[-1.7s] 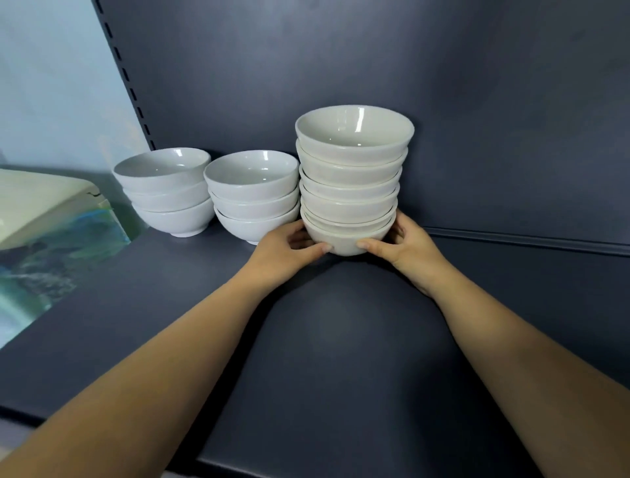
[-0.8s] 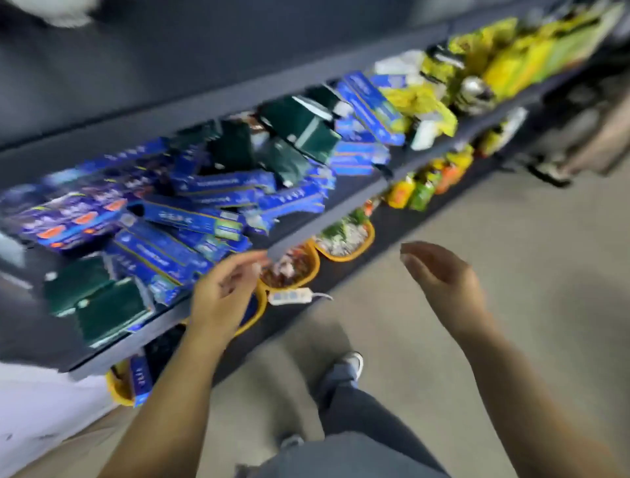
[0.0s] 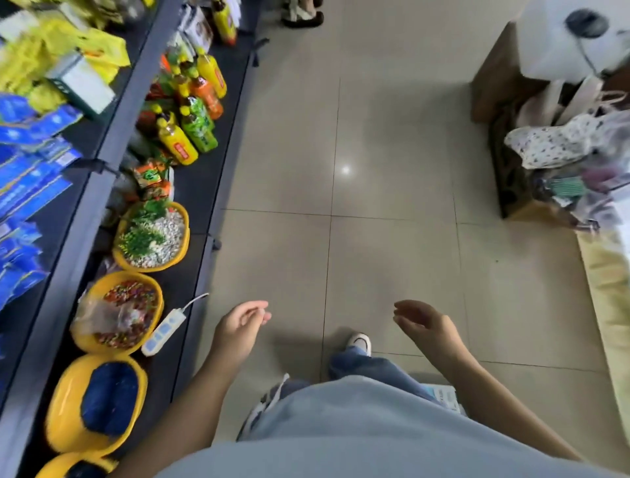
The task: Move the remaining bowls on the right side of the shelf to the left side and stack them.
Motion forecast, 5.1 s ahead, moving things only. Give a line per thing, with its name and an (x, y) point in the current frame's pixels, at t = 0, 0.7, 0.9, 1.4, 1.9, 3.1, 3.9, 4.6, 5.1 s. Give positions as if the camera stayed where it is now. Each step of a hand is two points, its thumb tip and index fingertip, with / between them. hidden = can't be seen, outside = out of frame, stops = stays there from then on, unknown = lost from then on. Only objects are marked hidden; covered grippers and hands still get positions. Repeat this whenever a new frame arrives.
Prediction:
left hand: (257, 313)/(267, 308) (258, 129)/(260, 130) (255, 88)/(259, 82) outside outside outside outside outside outside
right hand: (393, 321)/(390, 310) (353, 137)/(354, 135) (343, 93)/(344, 92) (349, 8)/(348, 11) outside outside outside outside outside

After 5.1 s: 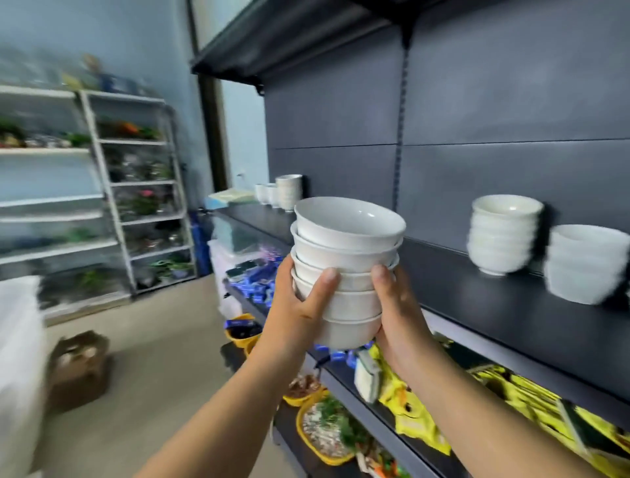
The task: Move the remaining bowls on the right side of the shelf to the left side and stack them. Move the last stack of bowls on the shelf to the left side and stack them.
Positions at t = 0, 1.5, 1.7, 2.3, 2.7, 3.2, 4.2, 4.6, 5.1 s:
stack of five white flared bowls: (346, 271) (234, 186) (247, 189) (279, 194) (288, 192) (298, 192) (240, 188) hidden hidden
left hand: (342, 275)/(325, 244) (227, 183)/(238, 182) (240, 186)/(252, 185) (275, 192)/(286, 192) (286, 193)/(298, 194) (298, 193)/(308, 194) (237, 207)/(241, 208) (203, 285)/(210, 292) (172, 380)/(178, 387)
right hand: (366, 276)/(358, 250) (224, 180)/(242, 179) (247, 188)/(257, 186) (282, 199)/(292, 196) (287, 194)/(307, 195) (298, 193)/(319, 197) (245, 220)/(244, 220) (181, 313)/(187, 315) (64, 443)/(62, 470)

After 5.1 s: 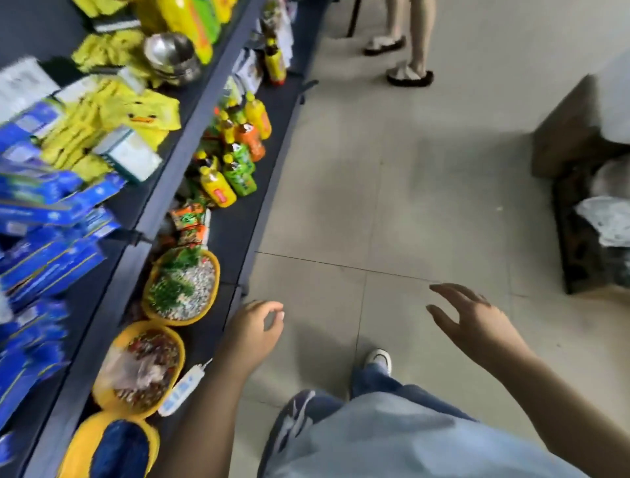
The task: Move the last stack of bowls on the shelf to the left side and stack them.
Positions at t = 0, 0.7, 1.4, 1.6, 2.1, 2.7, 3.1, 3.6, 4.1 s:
left hand: (280, 310)/(278, 308) (299, 141)/(295, 160) (293, 27)/(294, 31) outside outside outside outside outside outside
right hand: (426, 305)/(427, 280) (389, 161)/(392, 162) (372, 32)/(372, 37) outside outside outside outside outside outside

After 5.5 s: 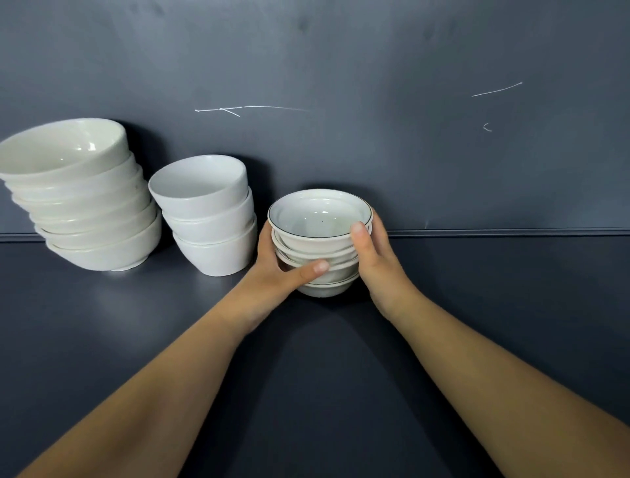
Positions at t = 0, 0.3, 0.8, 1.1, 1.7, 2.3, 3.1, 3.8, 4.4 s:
stack of small dark-rimmed bowls: (321, 241) (322, 243) (76, 412) hidden hidden hidden outside outside outside
left hand: (334, 268)/(302, 210) (333, 259)/(301, 214) outside/(48, 335) unknown
right hand: (344, 225)/(339, 201) (344, 221)/(334, 209) (92, 373)/(86, 298) unknown

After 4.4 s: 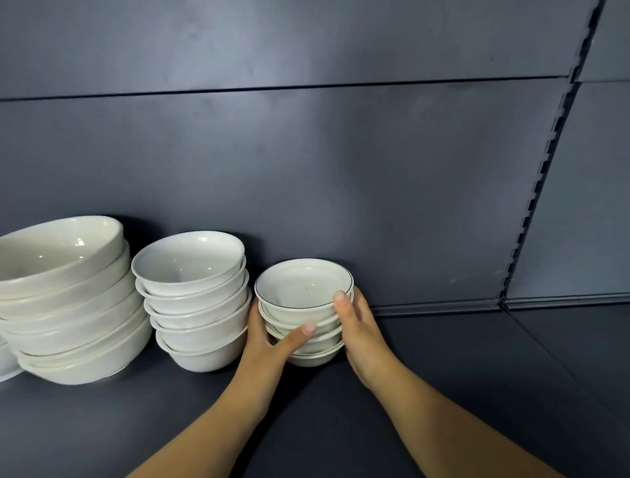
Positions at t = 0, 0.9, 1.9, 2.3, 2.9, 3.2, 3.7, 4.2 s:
left hand: (320, 330)/(293, 281) (298, 395)/(296, 364) unknown
right hand: (325, 294)/(323, 275) (378, 364)/(384, 336) unknown

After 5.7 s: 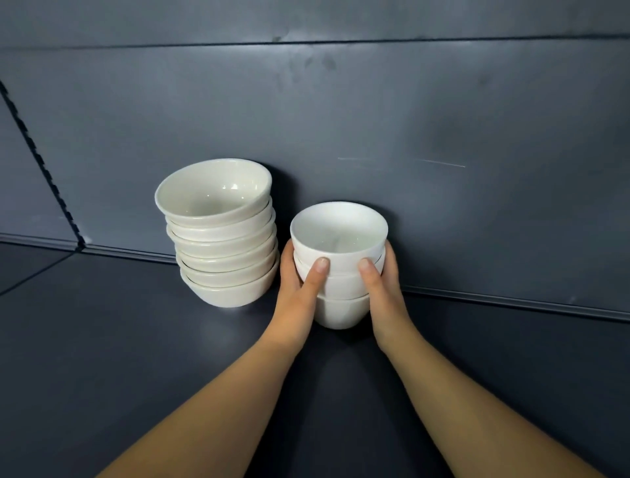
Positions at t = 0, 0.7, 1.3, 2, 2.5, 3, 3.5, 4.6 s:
stack of three deep white bowls: (339, 264) (277, 413) hidden hidden outside outside outside outside
left hand: (330, 259)/(316, 225) (240, 404)/(248, 305) unknown
right hand: (354, 262)/(359, 225) (303, 437)/(315, 297) unknown

